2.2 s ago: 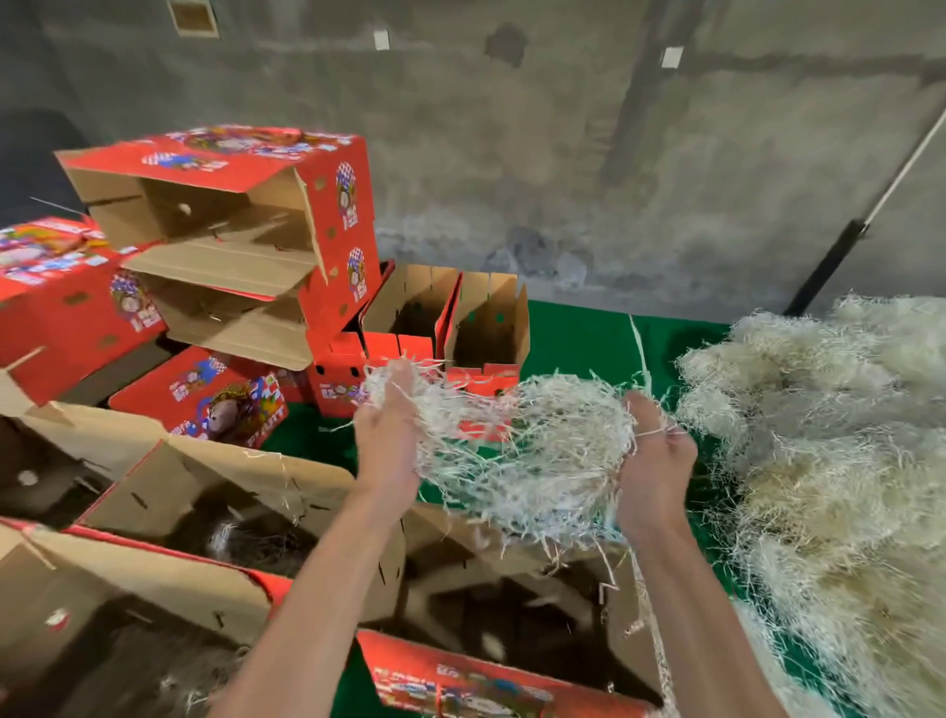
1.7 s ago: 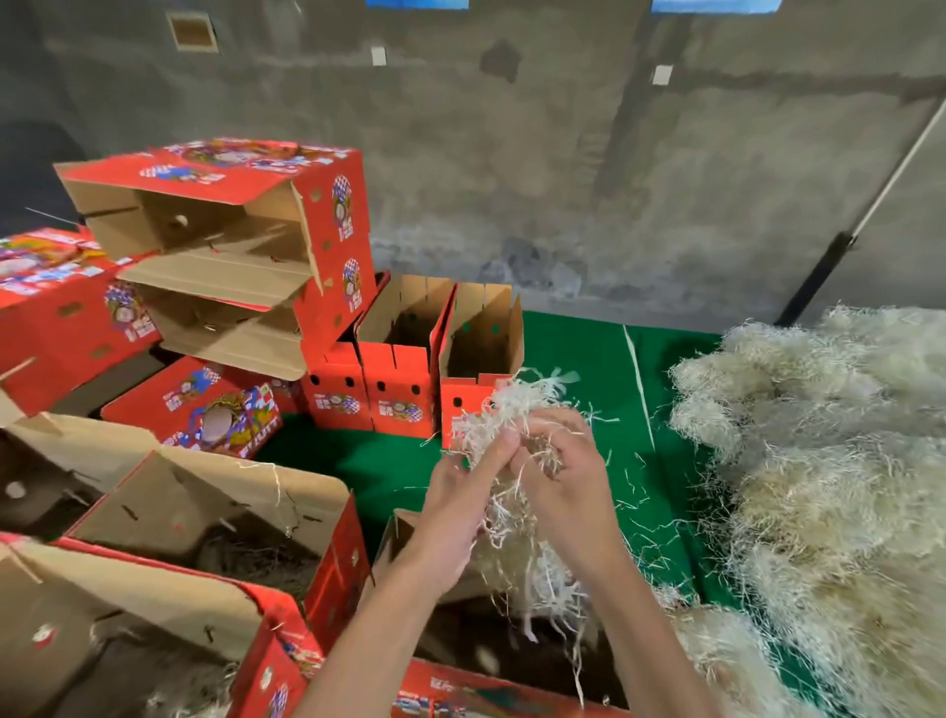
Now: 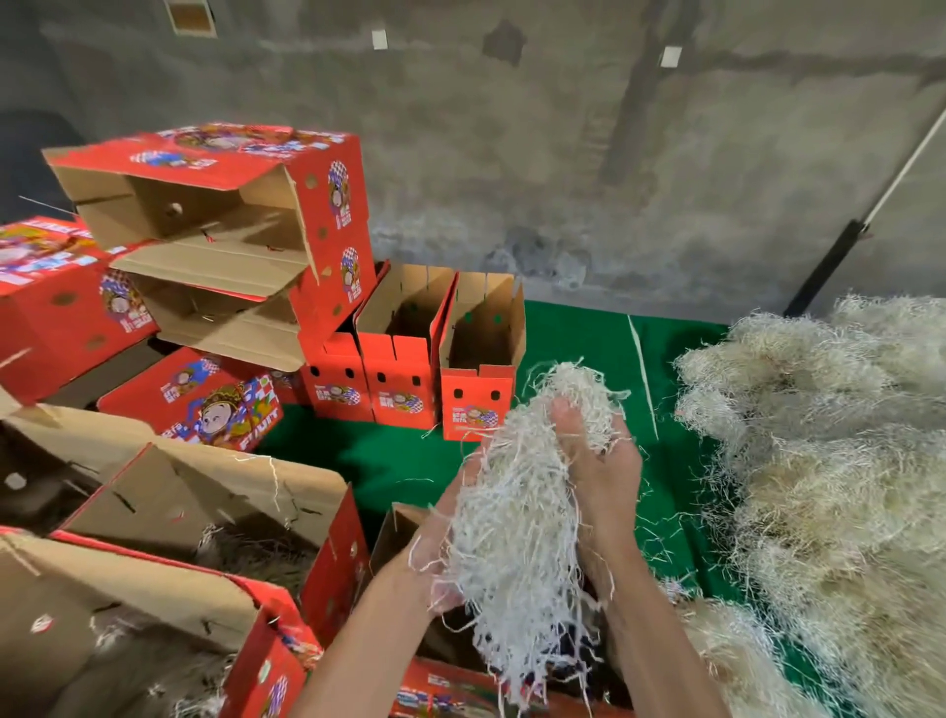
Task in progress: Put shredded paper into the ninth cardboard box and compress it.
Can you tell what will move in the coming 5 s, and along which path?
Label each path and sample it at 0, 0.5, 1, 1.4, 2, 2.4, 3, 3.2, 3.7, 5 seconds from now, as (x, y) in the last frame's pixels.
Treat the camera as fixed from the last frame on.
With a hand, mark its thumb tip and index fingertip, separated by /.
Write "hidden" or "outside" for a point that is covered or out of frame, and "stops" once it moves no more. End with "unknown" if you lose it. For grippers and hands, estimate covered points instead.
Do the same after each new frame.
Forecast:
bunch of white shredded paper: (525, 518) (501, 483) (479, 448) (514, 437) (499, 474) (499, 484) (522, 522) (522, 525) (513, 491) (518, 483)

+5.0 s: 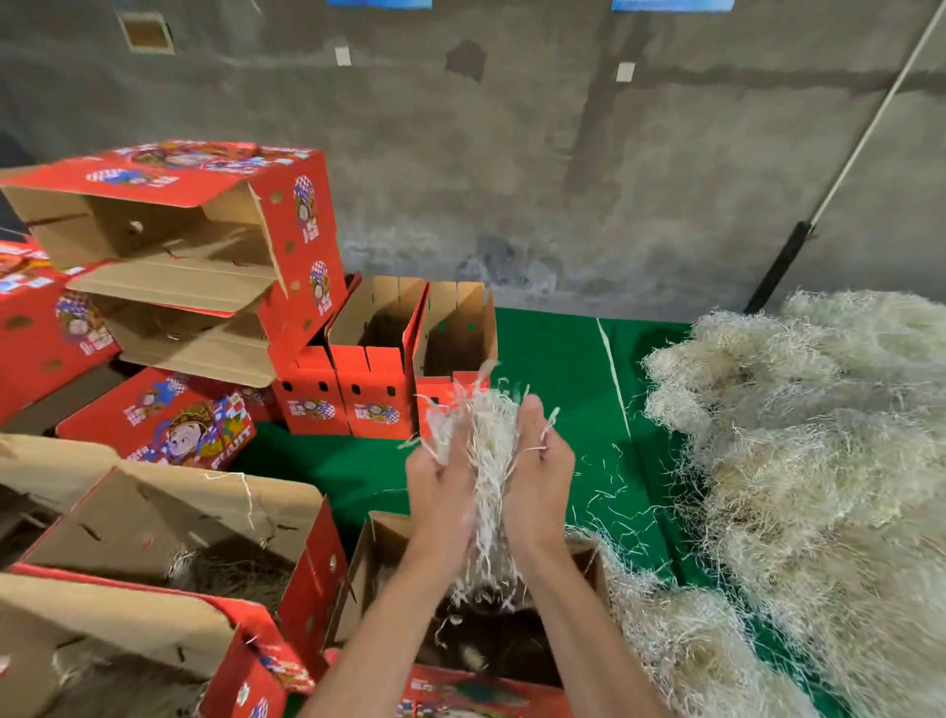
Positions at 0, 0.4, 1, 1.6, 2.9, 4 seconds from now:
bunch of white shredded paper: (491, 481) (480, 494) (485, 487) (495, 498) (470, 528) (473, 594)
left hand: (462, 412)/(456, 449) (381, 410)/(378, 447) (430, 444)/(429, 439) (441, 444)/(467, 448) (442, 509)/(462, 540) (442, 601)/(419, 552)
right hand: (539, 400)/(522, 455) (589, 409)/(576, 466) (577, 409)/(540, 406) (558, 417)/(493, 462) (480, 463)/(491, 502) (512, 573)/(515, 580)

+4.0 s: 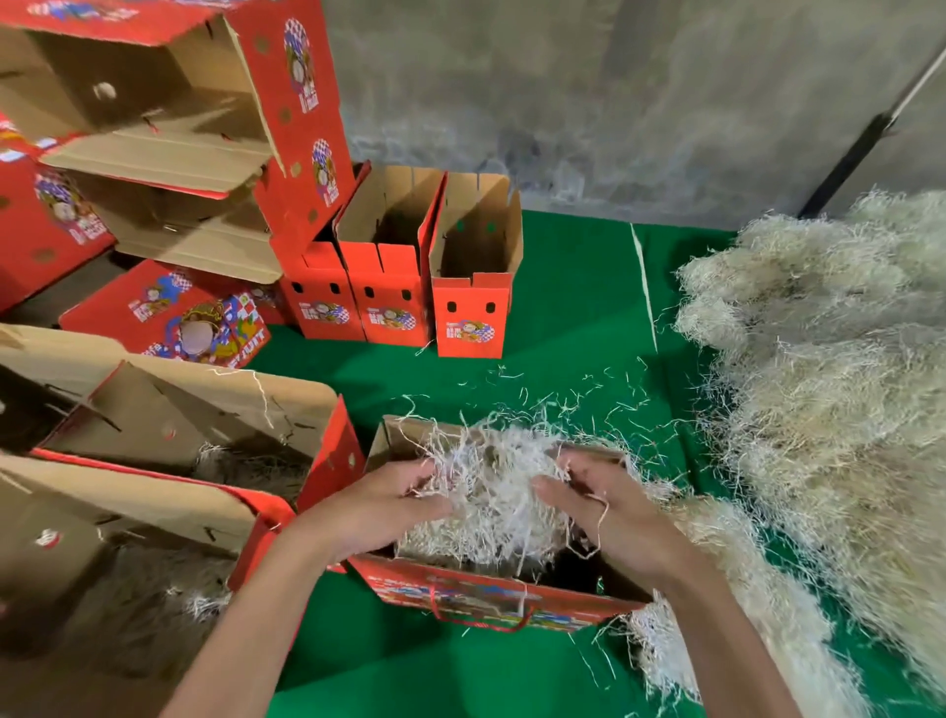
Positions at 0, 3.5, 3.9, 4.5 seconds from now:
bunch of white shredded paper: (492, 496) (481, 563) (481, 560) hidden
right hand: (535, 478)/(536, 484) (521, 543)/(521, 538) (532, 571)/(528, 539) unknown

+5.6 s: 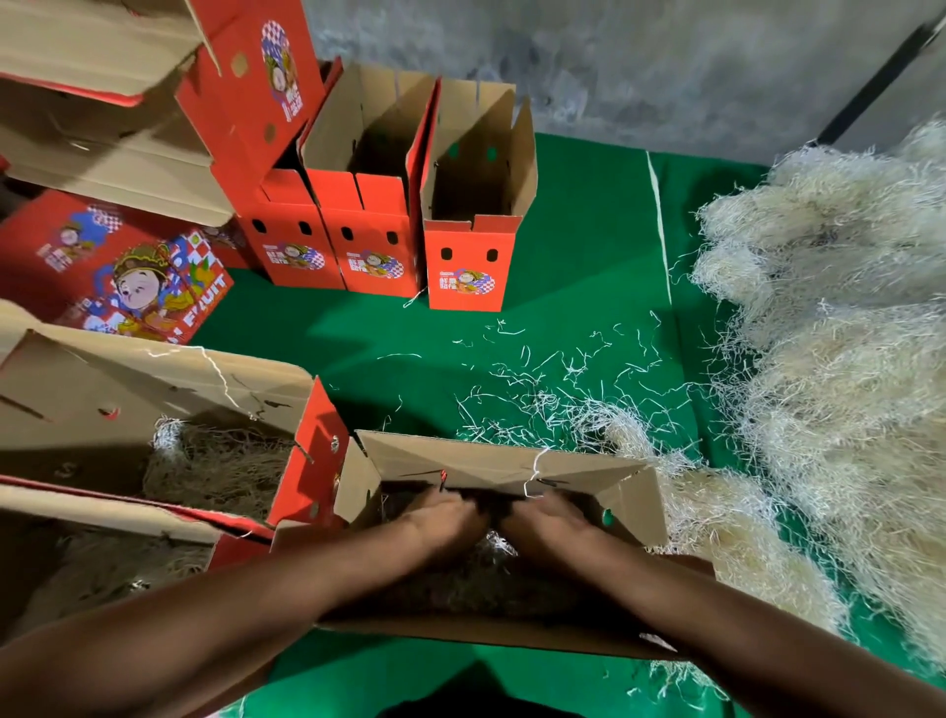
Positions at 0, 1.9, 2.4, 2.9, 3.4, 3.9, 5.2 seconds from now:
bunch of white shredded paper: (488, 563) hidden (479, 576) (489, 577) (488, 624) (416, 686) outside
open red cardboard box: (503, 545) (503, 545) (503, 545) (503, 545) (503, 545) (503, 545) (374, 633)

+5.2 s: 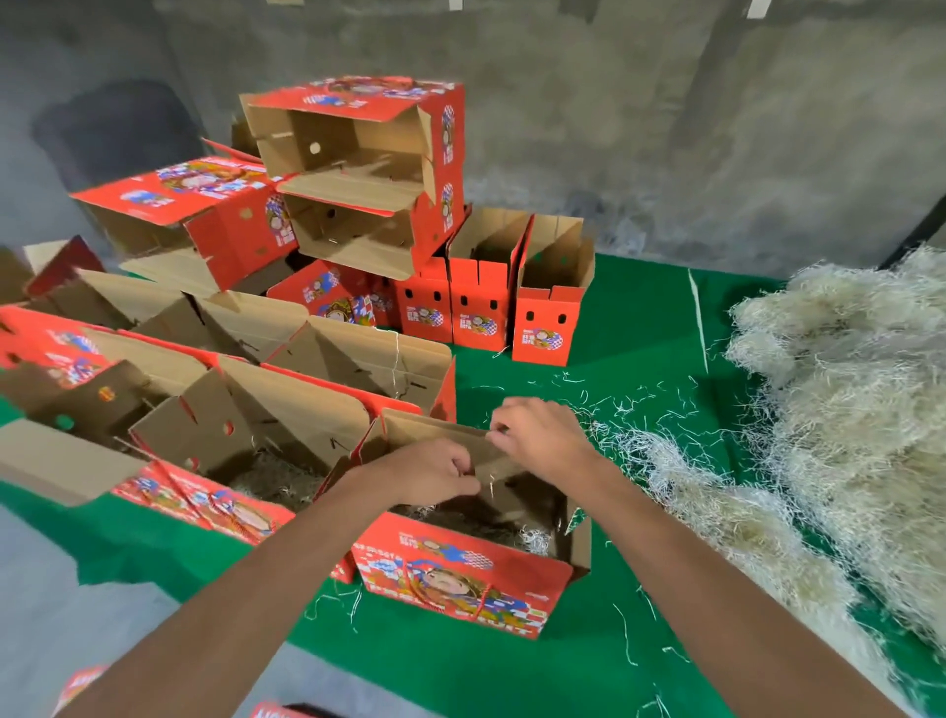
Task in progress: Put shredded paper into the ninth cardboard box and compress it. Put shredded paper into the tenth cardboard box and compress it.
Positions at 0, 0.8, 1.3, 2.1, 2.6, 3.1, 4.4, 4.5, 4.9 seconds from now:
open red cardboard box: (466, 540) (454, 533) (419, 512) (331, 477) (303, 458) stops
open red cardboard box: (551, 289) (551, 289) (551, 289) (551, 289) (551, 289) (551, 280) (561, 345) (567, 343) (581, 404)
left hand: (482, 485)/(467, 487) (559, 465)/(564, 442) (591, 501)/(585, 479) (478, 457)/(478, 456) (498, 401)/(501, 386) (547, 287)/(553, 265) (624, 339)/(619, 342) (619, 345)/(629, 352) (578, 402)/(572, 404)
right hand: (489, 428)/(498, 430) (616, 449)/(601, 465) (536, 557)/(536, 565) unknown

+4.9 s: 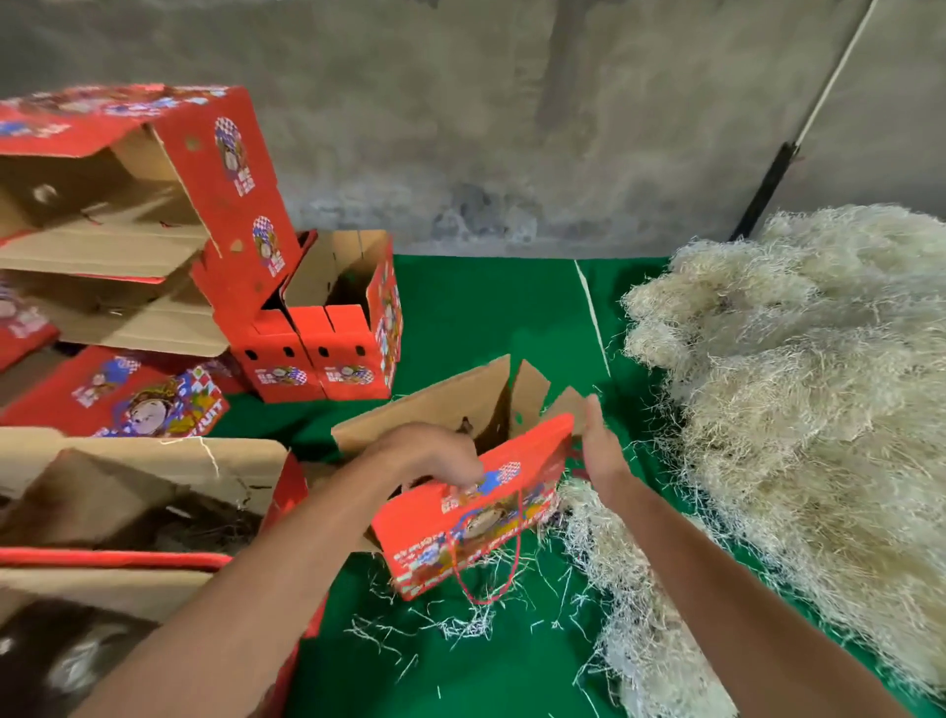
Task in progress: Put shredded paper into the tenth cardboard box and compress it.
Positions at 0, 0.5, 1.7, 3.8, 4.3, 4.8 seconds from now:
open red cardboard box: (466, 481) (450, 527) (518, 500) stops
long clump of shredded paper: hidden hidden (664, 630) (484, 356) (472, 388) (627, 319)
left hand: (458, 487)/(452, 489) (526, 519)/(501, 510) (683, 459)/(686, 473) (430, 321)/(400, 314) (422, 359)/(390, 344) (639, 384)/(607, 365)
right hand: (588, 396)/(567, 423) (578, 495)/(561, 500) (662, 561)/(666, 533) (674, 428)/(695, 404) (671, 405)/(670, 408) (713, 206)/(712, 178)

